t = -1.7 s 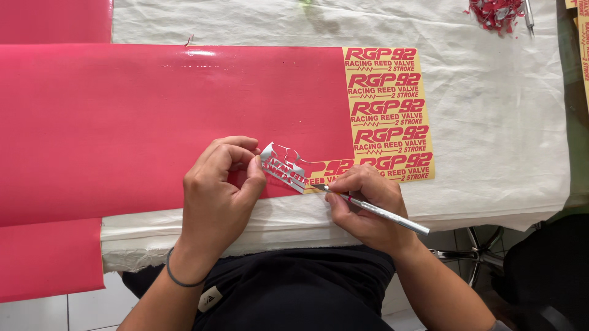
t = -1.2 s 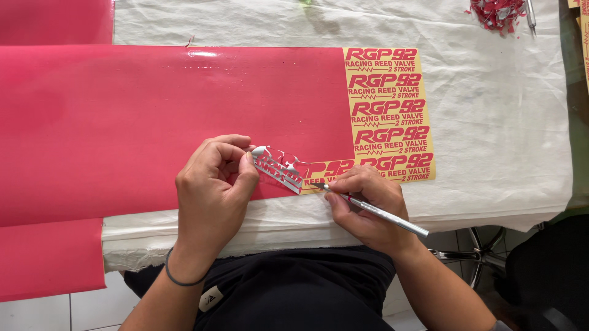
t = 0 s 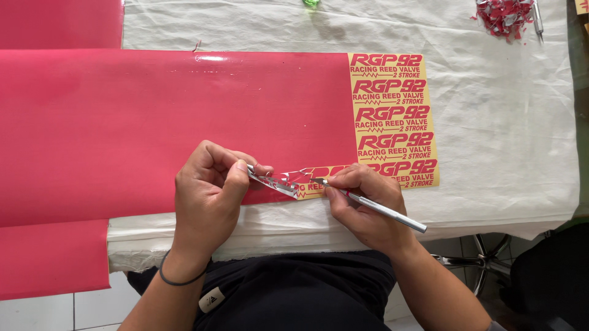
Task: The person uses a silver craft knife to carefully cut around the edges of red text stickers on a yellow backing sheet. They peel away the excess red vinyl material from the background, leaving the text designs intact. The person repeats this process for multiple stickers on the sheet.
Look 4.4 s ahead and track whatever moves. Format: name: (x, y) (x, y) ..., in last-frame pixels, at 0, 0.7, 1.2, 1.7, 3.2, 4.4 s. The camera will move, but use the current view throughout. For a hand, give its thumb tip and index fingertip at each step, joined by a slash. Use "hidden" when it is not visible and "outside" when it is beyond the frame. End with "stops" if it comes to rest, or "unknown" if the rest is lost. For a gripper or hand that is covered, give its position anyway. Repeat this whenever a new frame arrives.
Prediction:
silver craft knife: (372, 205) (369, 206) (365, 208) (362, 208) (351, 213) (348, 217)
scrap of excess red and silver vinyl: (273, 180) (267, 179) (266, 177) (268, 177) (258, 175) (256, 178)
left hand: (243, 160)/(242, 170) (234, 156)/(233, 166) (233, 154)/(231, 162) (235, 155)/(232, 163) (220, 153)/(218, 161) (219, 152)/(217, 162)
right hand: (329, 188)/(331, 184) (326, 189)/(329, 182) (322, 193)/(330, 190) (320, 192)/(326, 191) (311, 199)/(314, 196) (307, 201)/(309, 199)

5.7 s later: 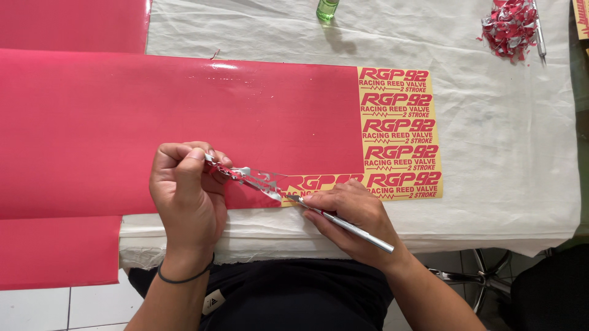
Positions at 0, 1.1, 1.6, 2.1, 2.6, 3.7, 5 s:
silver craft knife: (342, 223) (373, 237) (364, 234) (375, 243) (358, 240) (367, 242) (379, 233)
scrap of excess red and silver vinyl: (242, 176) (328, 205) (330, 208) (348, 225) (322, 217) (331, 225) (336, 212)
left hand: (197, 151)/(194, 157) (316, 220)/(311, 207) (324, 211)/(313, 202) (324, 227)/(324, 195) (329, 226)/(324, 218) (321, 227)/(316, 190) (330, 216)/(339, 202)
right hand: (306, 211)/(303, 203) (334, 217)/(334, 206) (329, 230)/(338, 195) (347, 225)/(341, 215) (326, 228)/(326, 209) (337, 223)/(331, 211) (346, 208)/(336, 195)

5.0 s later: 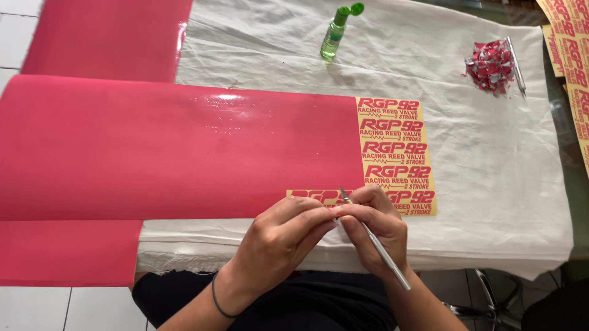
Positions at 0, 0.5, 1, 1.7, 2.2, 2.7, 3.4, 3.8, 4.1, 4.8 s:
silver craft knife: (375, 240) (363, 233) (362, 230) (369, 231) (414, 219) (420, 222) stops
scrap of excess red and silver vinyl: (335, 219) (264, 42) (256, 53) stops
small green flip-cap bottle: (333, 37) (333, 37) (333, 37) (333, 37) (333, 37) (333, 37) (343, 20) (343, 21) outside (288, 75)
left hand: (330, 220)/(337, 207) (256, 46)/(253, 48) (244, 50)/(244, 58) (269, 123)/(250, 141) (327, 240)/(311, 182) (370, 239)/(356, 186) (346, 32)/(349, 5) (346, 37)/(349, 2) outside (298, 79)/(295, 55)
right hand: (345, 217)/(336, 205) (334, 208)/(332, 192) (334, 209)/(331, 193) (347, 208)/(352, 190) (378, 199)/(382, 187) (382, 207)/(386, 200) stops

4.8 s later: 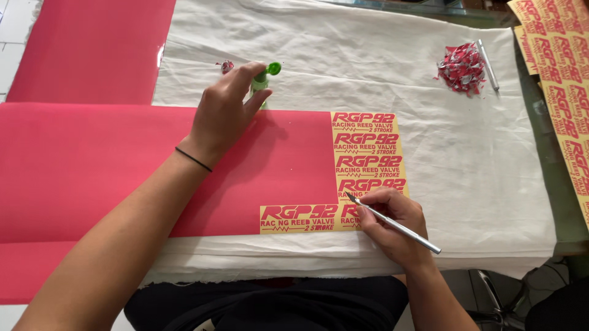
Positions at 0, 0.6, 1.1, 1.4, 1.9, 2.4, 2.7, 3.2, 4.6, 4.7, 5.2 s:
silver craft knife: (394, 223) (387, 210) (374, 207) stops
left hand: (268, 90)/(261, 68) (344, 236)/(319, 181) (353, 234)/(324, 179) (356, 225)/(343, 179) (353, 227)/(332, 179) (339, 218)/(317, 171) (342, 222)/(307, 170) (339, 226)/(299, 170) (306, 228)/(261, 176) (318, 224)/(278, 174) (336, 217)/(323, 175)
right hand: (360, 208)/(363, 202) (368, 188)/(363, 180) (355, 195)/(356, 180) (363, 195)/(355, 180) stops

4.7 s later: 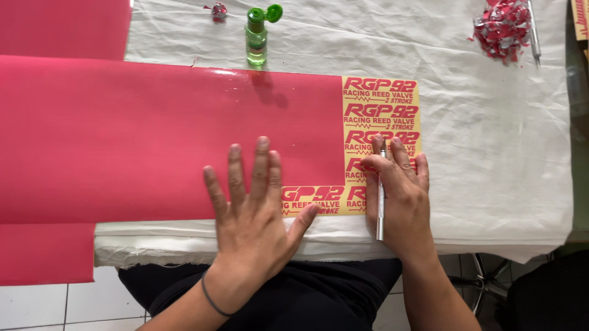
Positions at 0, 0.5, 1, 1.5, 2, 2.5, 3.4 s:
silver craft knife: (381, 193) (380, 192) (380, 192) (378, 193) (388, 193) (399, 221) (391, 223)
left hand: (319, 210)/(276, 151) (340, 202)/(328, 154) (325, 217)/(304, 167) (343, 196)/(316, 143) (350, 226)/(344, 181) (351, 228)/(339, 175) (338, 205)/(335, 177)
right hand: (368, 177)/(363, 165) (369, 177)/(363, 166) (369, 177)/(363, 166) (367, 177)/(361, 166) (377, 177)/(374, 158) (366, 206)/(373, 200) (364, 206)/(369, 205)

